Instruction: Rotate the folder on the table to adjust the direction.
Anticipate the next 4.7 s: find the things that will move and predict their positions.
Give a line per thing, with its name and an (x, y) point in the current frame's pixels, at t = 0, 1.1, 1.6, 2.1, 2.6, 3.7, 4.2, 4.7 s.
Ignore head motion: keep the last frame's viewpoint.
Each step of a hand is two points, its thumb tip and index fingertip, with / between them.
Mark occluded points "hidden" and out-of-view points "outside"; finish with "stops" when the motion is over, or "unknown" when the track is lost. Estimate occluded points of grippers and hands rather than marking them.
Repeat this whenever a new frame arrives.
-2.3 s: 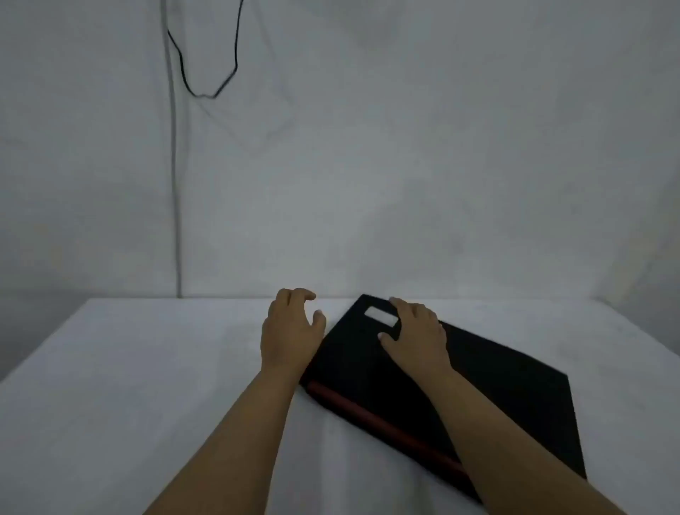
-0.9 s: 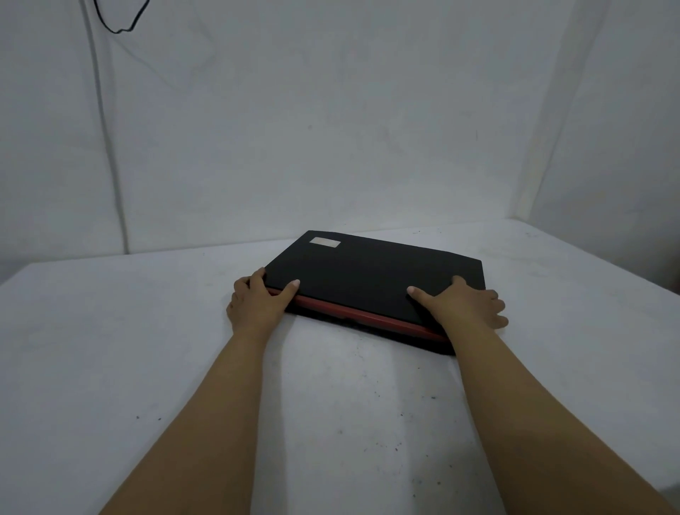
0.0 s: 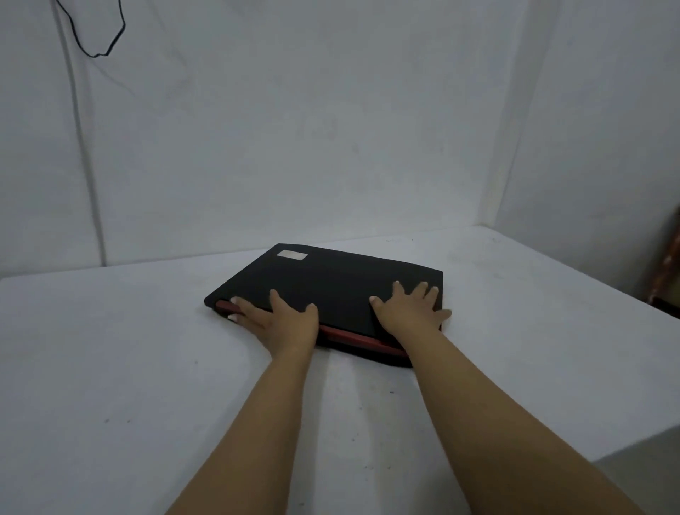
black laptop-like folder with red trim: (335, 295) (337, 318) (329, 334) (298, 343) (291, 343) (252, 358) (257, 363) (291, 370)
left hand: (308, 302)/(270, 290) (293, 295)/(266, 283) (311, 336)/(266, 313) (269, 331)/(233, 300) (252, 339)/(203, 329) (232, 317)/(189, 311) (230, 303)/(198, 307) (275, 307)/(249, 300)
right hand: (373, 294)/(401, 279) (376, 287)/(408, 284) (376, 306)/(421, 312) (341, 340)/(380, 360) (331, 322)/(348, 300) (282, 313)/(297, 298) (287, 284)/(318, 274) (337, 301)/(378, 292)

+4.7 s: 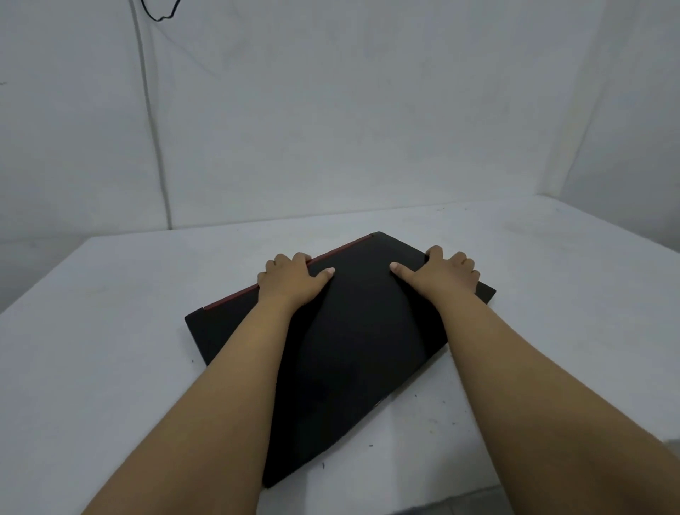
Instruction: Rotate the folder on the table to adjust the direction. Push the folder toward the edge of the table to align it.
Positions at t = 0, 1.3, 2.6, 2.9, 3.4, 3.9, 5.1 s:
black laptop-like folder with red trim: (345, 327) (337, 337) (237, 336) (193, 327) (177, 318) (156, 326) (166, 262)
left hand: (332, 267)/(305, 260) (273, 315)/(228, 297) (149, 339)/(93, 373) (104, 330)/(56, 362) (79, 320)/(35, 338) (102, 420)/(93, 333) (125, 324)/(117, 270)
right hand: (392, 263)/(432, 257) (422, 305)/(469, 310) (324, 308)/(375, 324) (278, 297)/(333, 308) (260, 294)/(310, 285) (196, 360)/(270, 292) (200, 301)/(248, 250)

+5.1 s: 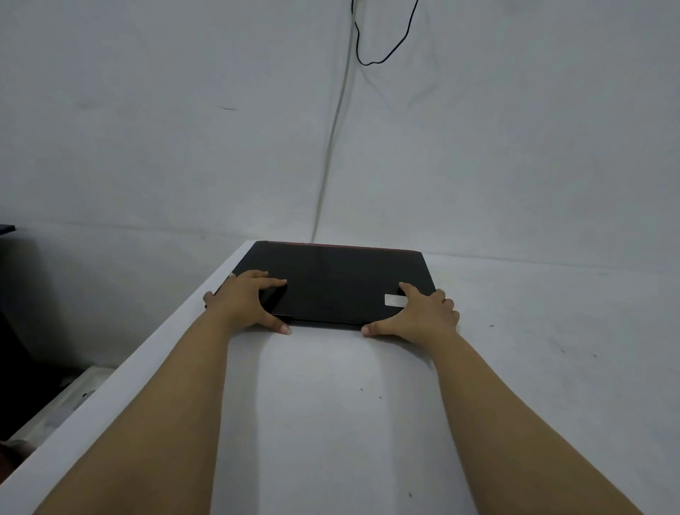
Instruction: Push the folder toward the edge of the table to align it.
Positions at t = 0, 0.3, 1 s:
left hand: (292, 334)/(284, 279) (298, 314)/(290, 275) (320, 302)/(305, 275)
right hand: (362, 329)/(402, 284) (358, 317)/(397, 275) (356, 306)/(372, 274)

